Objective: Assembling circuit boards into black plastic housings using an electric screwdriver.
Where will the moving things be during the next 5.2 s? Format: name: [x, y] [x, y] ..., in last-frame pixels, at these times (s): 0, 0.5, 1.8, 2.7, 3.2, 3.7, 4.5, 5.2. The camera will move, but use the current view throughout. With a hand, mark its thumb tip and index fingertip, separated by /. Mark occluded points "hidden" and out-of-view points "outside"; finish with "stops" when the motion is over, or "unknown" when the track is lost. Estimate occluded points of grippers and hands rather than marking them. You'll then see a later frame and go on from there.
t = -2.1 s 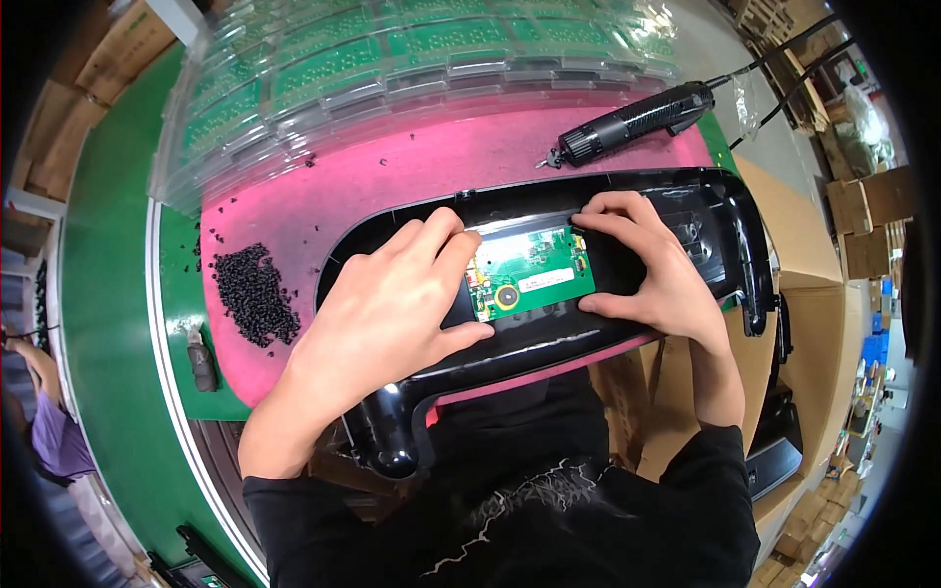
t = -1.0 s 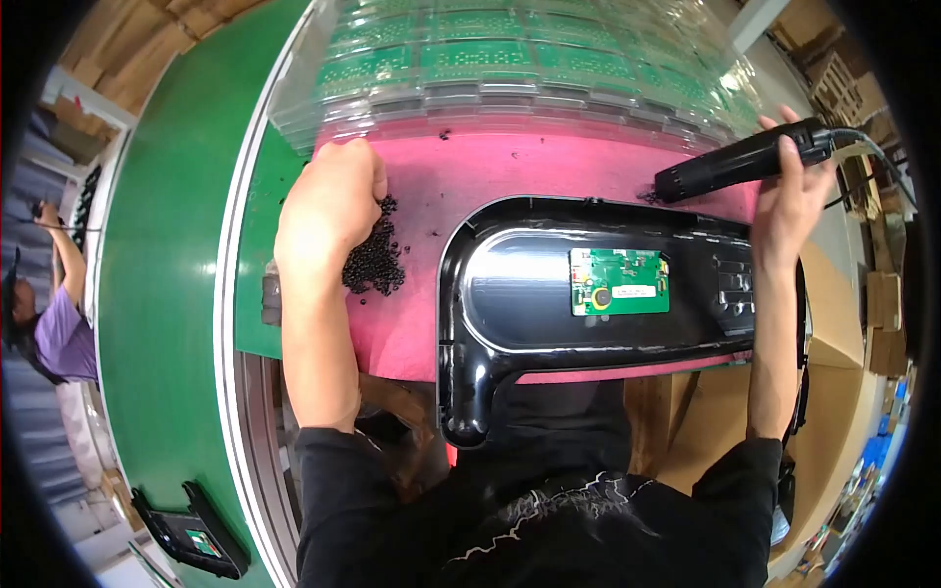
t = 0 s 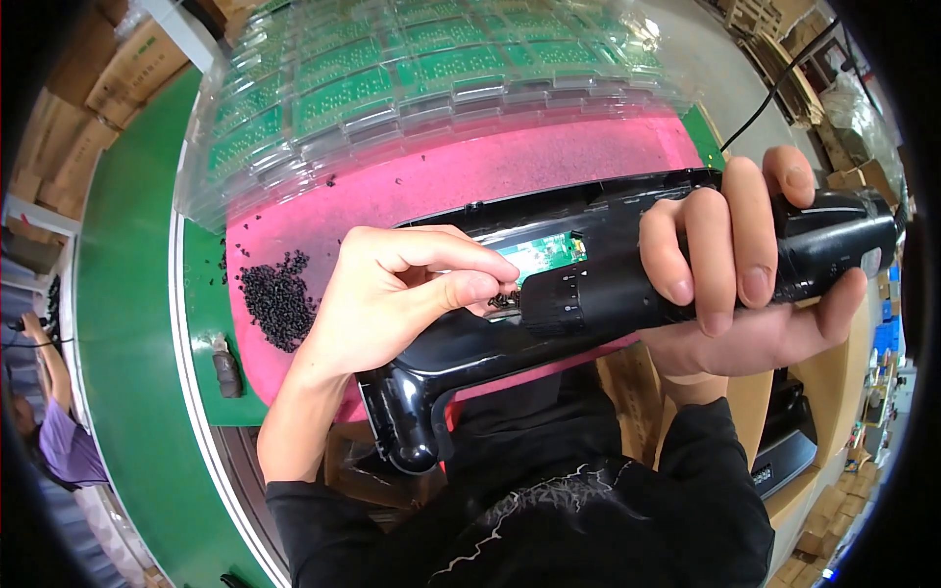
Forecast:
black electric screwdriver: [698, 268] [722, 299] [732, 271] [707, 159] [707, 203] [700, 269] [653, 170] [663, 170]
left hand: [490, 286]/[507, 267] [498, 293]/[500, 265] [470, 257]/[478, 237] [487, 307]/[479, 294] [492, 300]/[486, 284] [506, 309]/[502, 281] [470, 243]/[442, 253] [466, 261]/[451, 253]
right hand: [867, 280]/[797, 165] [864, 402]/[858, 260] [855, 340]/[779, 199] [692, 167]/[617, 135] [792, 208]/[696, 154] [881, 312]/[800, 193] [602, 184]/[537, 153] [634, 184]/[540, 146]

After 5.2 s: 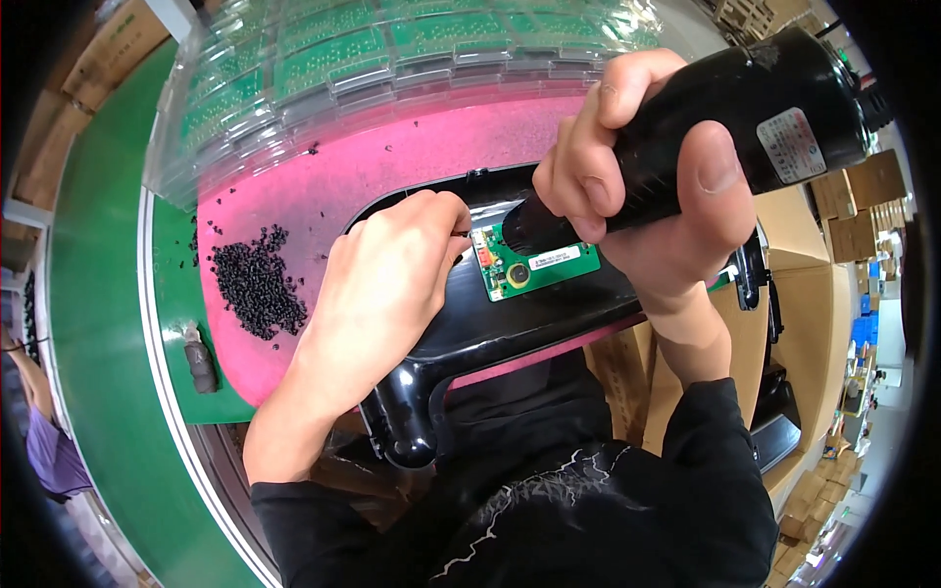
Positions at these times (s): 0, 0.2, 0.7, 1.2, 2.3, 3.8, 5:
black electric screwdriver: [691, 144] [677, 131] [650, 104] [708, 176] [710, 214] [716, 254] [748, 203]
left hand: [464, 234]/[448, 226] [461, 234]/[448, 230] [460, 239]/[450, 231] [494, 262]/[484, 242] [472, 217]/[458, 219] [511, 291]/[491, 272] [414, 189]/[408, 159]
right hand: [710, 145]/[579, 101] [659, 136]/[556, 106] [566, 159]/[507, 111] [866, 173]/[733, 83] [775, 310]/[586, 176] [860, 358]/[809, 217] [781, 233]/[672, 162]

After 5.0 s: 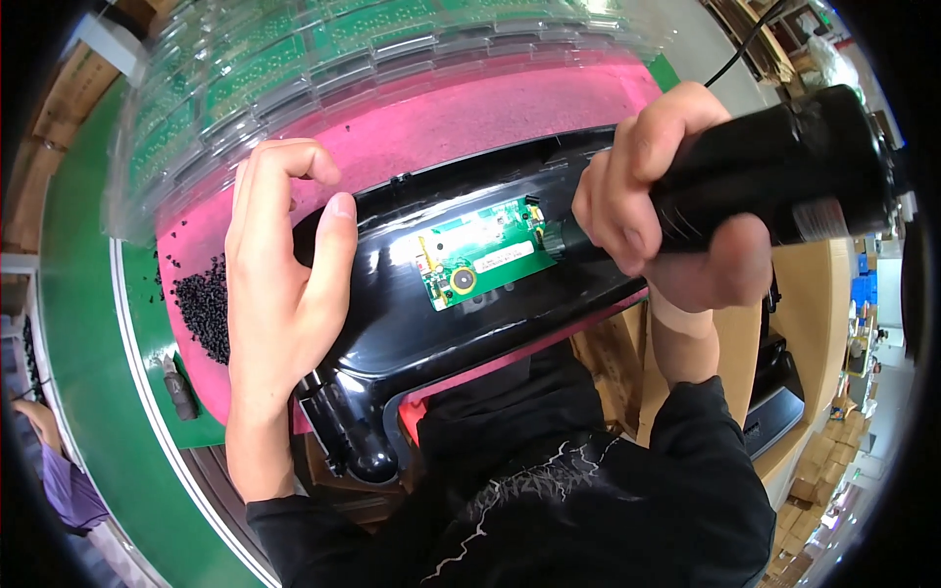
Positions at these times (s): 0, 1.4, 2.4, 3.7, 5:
black electric screwdriver: [728, 179] [592, 89] stops
black plastic housing: hidden [726, 269] [746, 262] [540, 299] [529, 293]
green circuit board: hidden hidden hidden outside [471, 195]
left hand: [337, 204]/[326, 174] [124, 396]/[103, 381] [80, 333]/[76, 297] [412, 221]/[399, 205] [456, 262]/[482, 235]
right hand: [764, 240]/[615, 142] [760, 265]/[774, 255] [769, 310]/[782, 310] outside [606, 253]/[647, 131]

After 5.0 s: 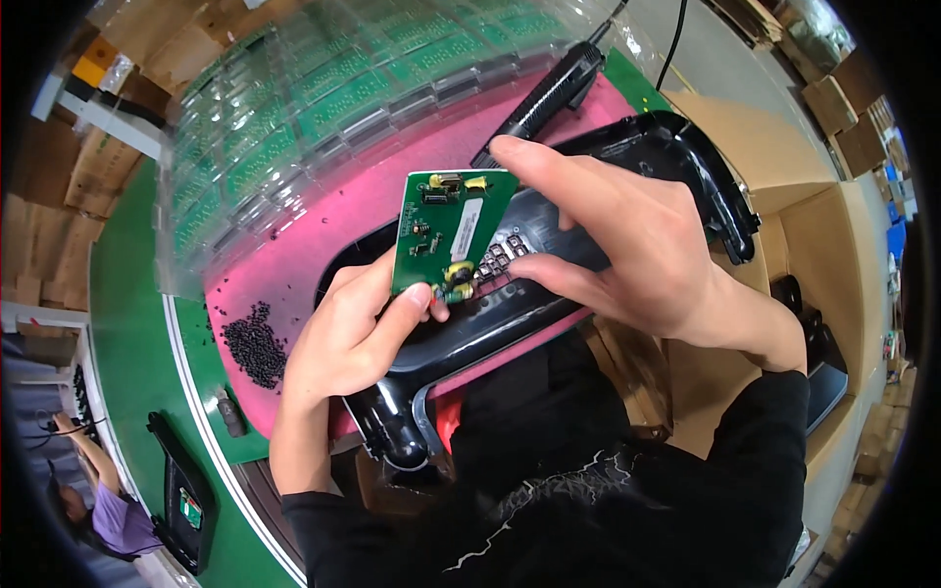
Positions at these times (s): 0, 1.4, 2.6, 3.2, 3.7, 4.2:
black electric screwdriver: [544, 103] [544, 103] [544, 103] [544, 103] [540, 98] [535, 78]
green circuit board: [450, 232] [487, 265] stops
left hand: [422, 289]/[445, 265] [448, 328]/[435, 249] [453, 333]/[441, 249] [296, 220]/[280, 218] [274, 232]/[274, 239] [291, 223]/[281, 223]
right hand: [536, 261]/[508, 155] [553, 282]/[526, 208] [559, 275]/[532, 209] [618, 125]/[617, 66] [571, 48]/[587, 16] [571, 20]/[510, 6]

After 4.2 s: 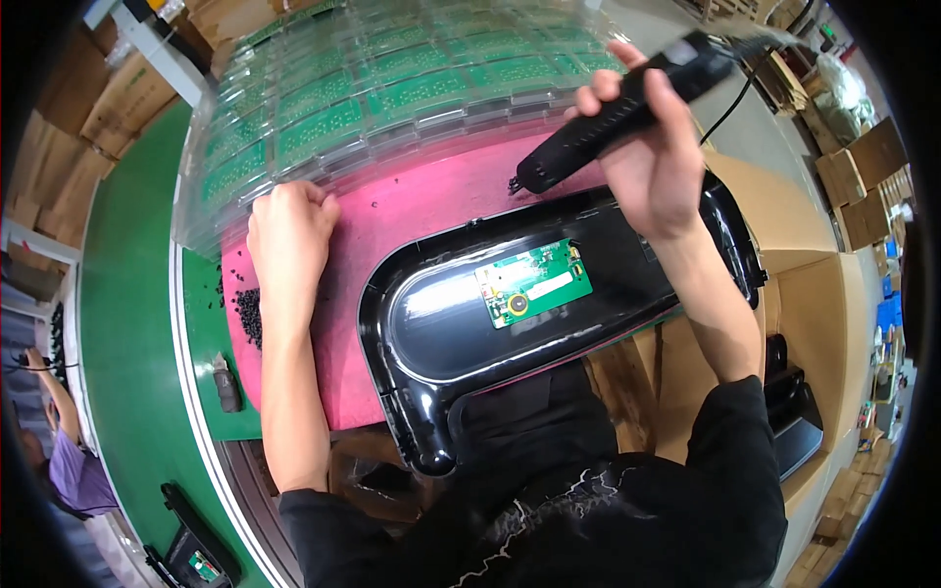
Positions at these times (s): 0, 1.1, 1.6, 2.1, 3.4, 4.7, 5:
black electric screwdriver: [617, 118] [679, 245] [700, 263] [703, 232] [673, 170] [630, 208] [618, 195]
left hand: [333, 200]/[322, 197] [495, 294]/[497, 275] [502, 302]/[500, 283] [494, 283]/[495, 257] [486, 305]/[480, 302] [457, 240]/[460, 227] [461, 237]/[455, 227]
right hand: [663, 78]/[609, 48] [808, 385]/[739, 225] [794, 412]/[752, 250] [818, 343]/[730, 196] [677, 156]/[621, 133] [797, 251]/[635, 157] [661, 207]/[539, 166]

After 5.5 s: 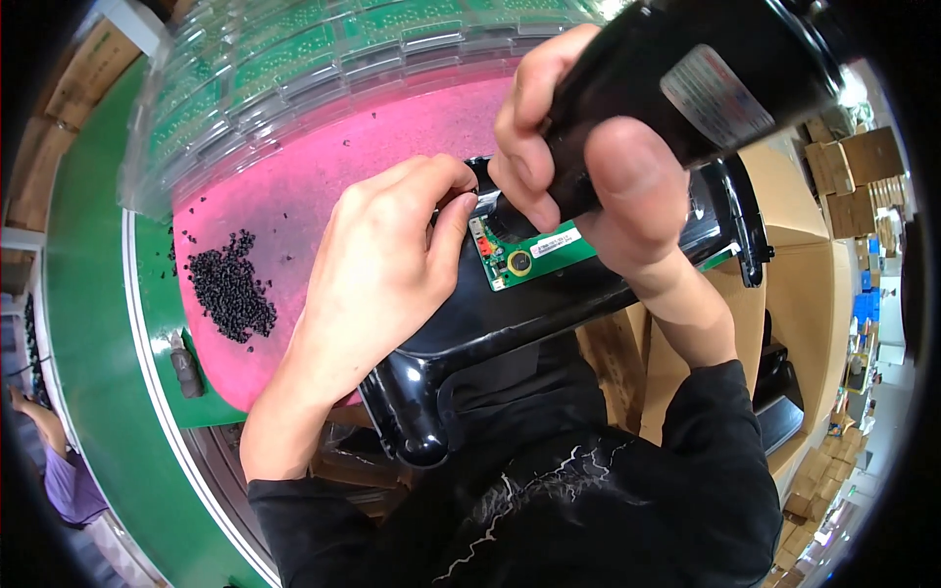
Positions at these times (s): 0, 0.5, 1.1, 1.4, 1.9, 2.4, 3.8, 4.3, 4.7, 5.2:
black electric screwdriver: [654, 103] [723, 212] [736, 261] [739, 265] [743, 265] [754, 283] [680, 246] [727, 256] [761, 275] [776, 201]
left hand: [467, 199]/[460, 187] [481, 225]/[478, 211] [505, 242]/[504, 231] [508, 239]/[507, 223] [507, 238]/[507, 217] [507, 259]/[519, 236] [498, 212]/[466, 203] [506, 268]/[498, 240] [526, 312]/[531, 215] [432, 193]/[384, 144]
right hand: [626, 151]/[512, 93] [869, 344]/[752, 134] [858, 446]/[870, 276] [848, 451]/[871, 285] [834, 460]/[868, 270] [849, 492]/[869, 307] [728, 455]/[575, 248] [870, 390]/[819, 209] [872, 410]/[860, 255] [870, 334]/[813, 193]

